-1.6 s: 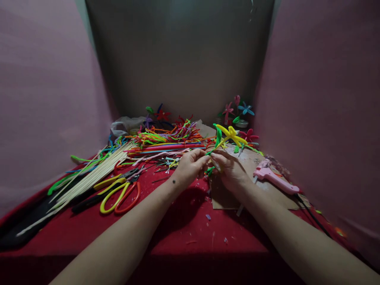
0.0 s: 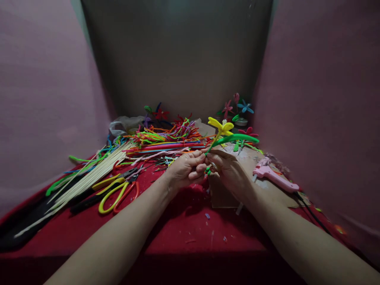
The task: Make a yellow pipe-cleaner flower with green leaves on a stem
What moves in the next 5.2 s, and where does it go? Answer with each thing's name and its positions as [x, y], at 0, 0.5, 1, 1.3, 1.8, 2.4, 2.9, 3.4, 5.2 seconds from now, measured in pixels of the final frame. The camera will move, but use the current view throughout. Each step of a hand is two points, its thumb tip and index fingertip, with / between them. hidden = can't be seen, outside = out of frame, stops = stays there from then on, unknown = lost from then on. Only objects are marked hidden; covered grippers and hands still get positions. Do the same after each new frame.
left hand: [207, 156]/[210, 158] [207, 162]/[206, 161] [204, 159]/[205, 164] [210, 156]/[207, 164] [212, 156]/[208, 165] [207, 158]/[207, 162] stops

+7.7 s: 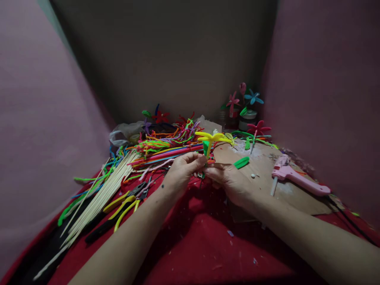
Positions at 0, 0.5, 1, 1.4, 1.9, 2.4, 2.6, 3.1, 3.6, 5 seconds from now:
yellow pipe-cleaner flower with green leaf: [210, 145] [223, 144] [220, 141] [221, 142] [224, 145] [223, 142] [224, 143] [224, 144] [227, 143] [223, 144]
left hand: [208, 160]/[206, 164] [209, 169]/[211, 171] [212, 163]/[208, 168] [211, 164]/[208, 169] [209, 170]/[209, 170] [208, 165]/[208, 172] [212, 165]/[208, 172] [213, 165]/[211, 172] [214, 163]/[212, 175] [212, 166]/[208, 173]
right hand: [204, 169]/[205, 175] [212, 163]/[205, 162] [209, 165]/[207, 169] [210, 167]/[205, 163] [214, 163]/[210, 163] [212, 165]/[209, 172] [212, 166]/[208, 169] [211, 167]/[203, 162] [213, 163]/[209, 164] [212, 168]/[209, 166]

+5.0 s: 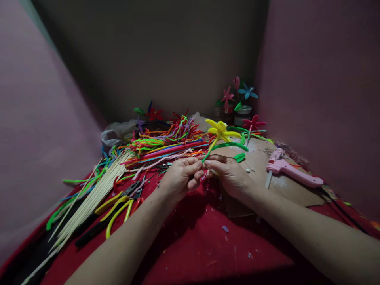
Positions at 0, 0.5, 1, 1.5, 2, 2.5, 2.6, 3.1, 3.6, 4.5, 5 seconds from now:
yellow pipe-cleaner flower with green leaf: [216, 139] [218, 140] [219, 139] [218, 138] [222, 138] [220, 137] [219, 137] [215, 136] [219, 137] [222, 137] [223, 136]
left hand: [205, 162]/[201, 169] [208, 167]/[204, 166] [205, 164]/[205, 171] [207, 162]/[204, 168] [205, 162]/[206, 169] [209, 169]/[208, 169] [207, 170]/[207, 170] [205, 163]/[205, 170] [202, 165]/[206, 167] [207, 163]/[206, 170] [208, 160]/[208, 171]

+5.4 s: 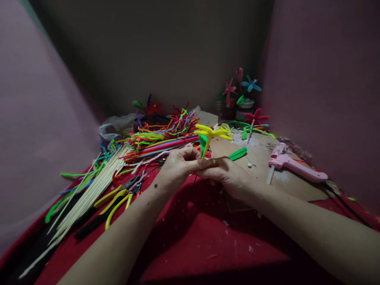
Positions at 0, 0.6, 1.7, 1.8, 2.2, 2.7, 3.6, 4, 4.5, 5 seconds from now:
yellow pipe-cleaner flower with green leaf: [208, 142] [205, 144] [202, 142] [201, 142] [198, 141] [200, 142] [192, 142] [196, 140] [190, 139] [197, 146]
left hand: [212, 161]/[201, 165] [208, 165]/[201, 172] [209, 162]/[201, 164] [210, 161]/[203, 164] [204, 162]/[204, 165] [207, 162]/[204, 161] [201, 158]/[199, 164] [203, 155]/[204, 156] [202, 157]/[198, 163] [207, 166]/[205, 168]
right hand: [197, 173]/[199, 177] [192, 177]/[197, 184] [200, 171]/[192, 172] [198, 171]/[192, 172] [196, 175]/[192, 181] [194, 171]/[193, 175] [199, 170]/[201, 187] [199, 168]/[195, 174] [198, 165]/[201, 180] [209, 177]/[210, 187]

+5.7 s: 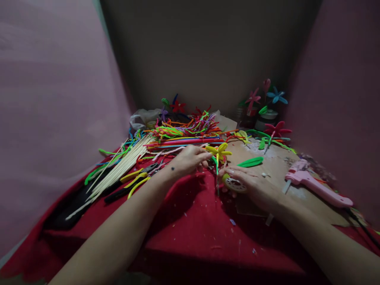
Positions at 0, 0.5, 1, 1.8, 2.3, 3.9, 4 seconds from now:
scissors with red and yellow handles: [144, 182] [148, 187] [142, 189] [198, 231] [204, 223] hidden [157, 188]
left hand: [213, 155]/[210, 164] [150, 190]/[145, 188] [146, 196]/[149, 190] [207, 246]/[219, 236] [213, 235]/[220, 237] unknown

